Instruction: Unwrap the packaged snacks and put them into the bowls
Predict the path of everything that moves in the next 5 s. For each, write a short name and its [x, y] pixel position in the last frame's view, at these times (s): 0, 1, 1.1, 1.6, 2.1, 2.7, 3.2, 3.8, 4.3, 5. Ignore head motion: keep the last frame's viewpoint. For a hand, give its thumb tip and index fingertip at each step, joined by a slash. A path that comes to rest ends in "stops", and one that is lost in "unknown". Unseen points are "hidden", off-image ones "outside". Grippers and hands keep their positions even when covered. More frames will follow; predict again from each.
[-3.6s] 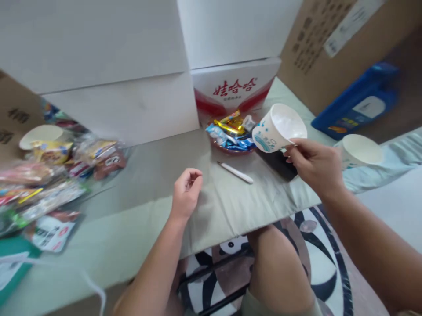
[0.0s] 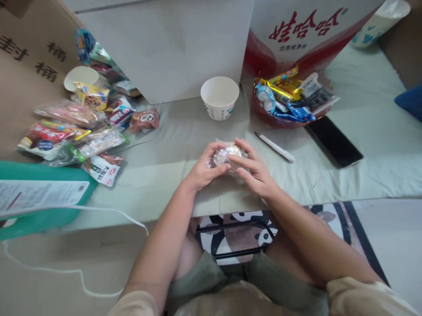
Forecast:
white pen-shaped craft knife: [275, 147] [224, 158] [225, 156] [222, 166] [254, 145] [271, 146] stops
yellow snack packet: [228, 154] [213, 141] [214, 142] [185, 134] [222, 151] [226, 155] [218, 161] [218, 161] [214, 165] [223, 168]
clear plastic wrap: [226, 155] [213, 141] [214, 142] [184, 137] [221, 152] [220, 158] [217, 157] [217, 170] [208, 168] [202, 173]
left hand: [233, 167]/[225, 149] [216, 152]/[205, 142] [218, 154]/[203, 141] [184, 141]/[168, 134] [218, 154]/[203, 157] [200, 156]/[196, 150] [196, 156]/[189, 146] [201, 186]/[203, 188] [199, 174]/[194, 156] [199, 171]/[190, 160]
right hand: [237, 167]/[226, 158] [218, 160]/[218, 160] [218, 159]/[219, 159] [222, 171]/[221, 173] [254, 150]/[250, 149] [243, 161]/[235, 160] [245, 163]/[242, 153] [236, 184]/[233, 183] [228, 173]/[214, 159] [220, 179]/[218, 159]

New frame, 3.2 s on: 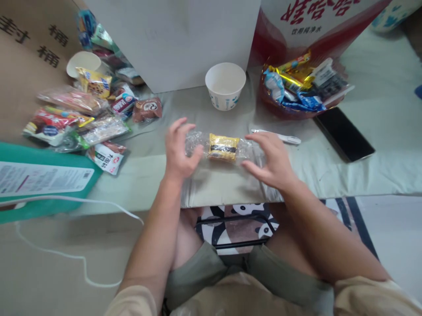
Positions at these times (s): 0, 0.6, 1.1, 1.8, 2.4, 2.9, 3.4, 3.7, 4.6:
yellow snack packet: [224, 147] [224, 147] [217, 154] [227, 158] [234, 154] [242, 151] [355, 69] [351, 31] [300, 72]
orange cake in clear packet: hidden hidden hidden [214, 159] [219, 155] [224, 152] [313, 78] [303, 87] [303, 87]
clear plastic wrap: [220, 147] [220, 160] [211, 158] [205, 162] [210, 157] [207, 158] [226, 152] [229, 155] [217, 156]
left hand: [199, 145]/[192, 135] [204, 175]/[205, 177] [201, 164]/[197, 146] [202, 161]/[193, 149] [213, 161]/[202, 141] [192, 141]/[191, 141] [199, 139]/[199, 138] [202, 138]/[202, 138] [191, 148]/[183, 130]
right hand: [249, 153]/[246, 143] [239, 175]/[235, 174] [231, 163]/[218, 149] [222, 170]/[221, 149] [223, 165]/[228, 146] [232, 161]/[231, 145] [311, 87]/[312, 72] [318, 53]/[324, 51] [229, 179]/[219, 175]

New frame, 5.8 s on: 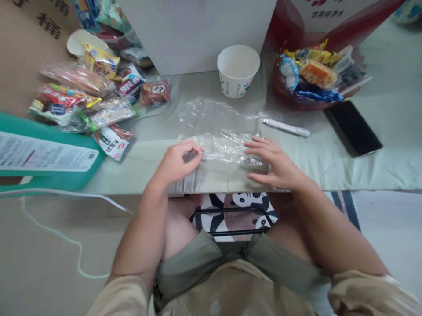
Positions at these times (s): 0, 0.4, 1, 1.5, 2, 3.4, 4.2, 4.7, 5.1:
clear plastic wrap: [223, 132] [232, 126] [228, 136] [230, 144] [240, 154] [235, 150] [233, 142] [234, 151] [233, 136]
left hand: [199, 155]/[198, 160] [200, 155]/[201, 158] [198, 139]/[191, 138] [196, 145]/[193, 139] [209, 141]/[212, 127] [219, 144]/[222, 143] [225, 142]/[219, 127] [218, 138]/[218, 140] [208, 136]/[205, 122]
right hand: [248, 174]/[246, 158] [279, 137]/[280, 143] [276, 131]/[270, 144] [270, 150]/[281, 127] [259, 161]/[264, 133] [244, 142]/[243, 145] [242, 136]/[249, 116] [249, 141]/[245, 141] [245, 138]/[254, 130]

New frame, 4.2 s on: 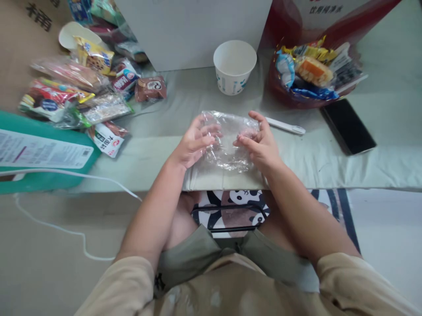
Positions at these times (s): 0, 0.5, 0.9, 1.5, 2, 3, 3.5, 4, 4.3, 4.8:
clear plastic wrap: [228, 141] [229, 150] [228, 135] [230, 137] hidden hidden hidden hidden hidden hidden
brown snack packet: [150, 89] [150, 89] [150, 89] [150, 89] [150, 89] [212, 128] [238, 141] [267, 122] [256, 122] hidden
light blue snack packet: hidden hidden hidden hidden hidden hidden hidden [256, 125] [244, 128] [226, 129]
clear plastic wrap: [150, 89] [150, 89] [150, 89] [150, 89] [150, 89] [211, 128] [236, 139] [258, 126] [245, 129] [226, 131]
left hand: [219, 141]/[214, 126] [213, 137]/[212, 139] [203, 135]/[200, 121] [227, 139]/[227, 139] [197, 118]/[196, 125] [203, 171]/[208, 181] unknown
right hand: [236, 136]/[244, 115] [243, 140]/[240, 140] [240, 137]/[249, 129] [226, 144]/[235, 135] [229, 76]/[231, 64] [200, 139]/[205, 116] [232, 153]/[237, 127] [262, 132]/[256, 116] [259, 127]/[255, 129] [274, 127]/[271, 126]

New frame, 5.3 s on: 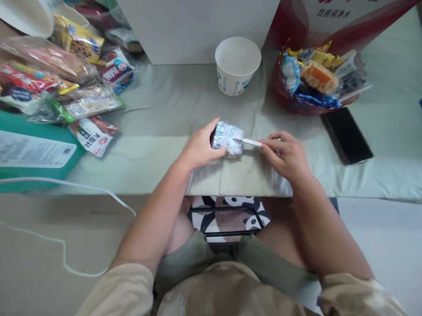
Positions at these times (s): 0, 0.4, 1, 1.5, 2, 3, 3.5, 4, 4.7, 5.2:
white pen-shaped craft knife: [256, 144] [280, 133] [288, 136] stops
brown snack packet: hidden hidden hidden hidden [225, 151] [230, 149] [231, 147] [231, 147] [236, 150] [240, 152]
light blue snack packet: [228, 138] [229, 137] [231, 140] [227, 135] [227, 138] [229, 136] [233, 135] [233, 135] [222, 155] [250, 151]
clear plastic wrap: [229, 139] [229, 138] [231, 140] [225, 137] [209, 138] [232, 138] [231, 138] [227, 158] [223, 146] [220, 153]
left hand: [223, 149]/[222, 118] [225, 144]/[224, 134] [227, 144]/[227, 143] [214, 129]/[205, 132] [211, 123]/[199, 131] [205, 134]/[205, 131] [206, 156]/[203, 163] [207, 166]/[205, 138] [207, 125]/[197, 131] [205, 126]/[196, 130]
right hand: [261, 146]/[255, 145] [271, 142]/[271, 133] [239, 148]/[231, 137] [237, 145]/[232, 146] [234, 148]/[227, 140] [252, 137]/[252, 124] [259, 148]/[255, 150] [250, 163]/[252, 142] [228, 168]/[215, 146] [234, 165]/[232, 139]

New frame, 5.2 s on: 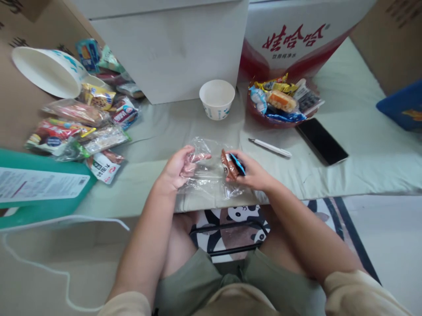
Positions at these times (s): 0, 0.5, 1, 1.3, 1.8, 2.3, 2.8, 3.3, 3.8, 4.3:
brown snack packet: [229, 166] [290, 85] stops
light blue snack packet: [237, 164] [304, 82] [310, 59] [303, 76] stops
clear plastic wrap: [211, 169] [220, 170] [219, 167] [223, 168] [209, 177] [223, 171] [212, 156] [219, 156] [218, 158] [218, 162]
left hand: [197, 149]/[190, 152] [193, 146]/[186, 150] [197, 143]/[191, 147] [199, 144]/[195, 148] [175, 146]/[173, 147] [214, 211]/[220, 185] [199, 188]/[204, 186] [186, 169]/[187, 172] [176, 147]/[176, 151] [192, 150]/[188, 146]
right hand: [225, 178]/[221, 156] [273, 108]/[278, 90] [306, 46]/[299, 66] [307, 64]/[307, 67] [224, 203]/[215, 184] [242, 157]/[240, 148] [244, 182]/[244, 183] [258, 172]/[256, 159] [259, 151]/[261, 147] [245, 166]/[239, 157]

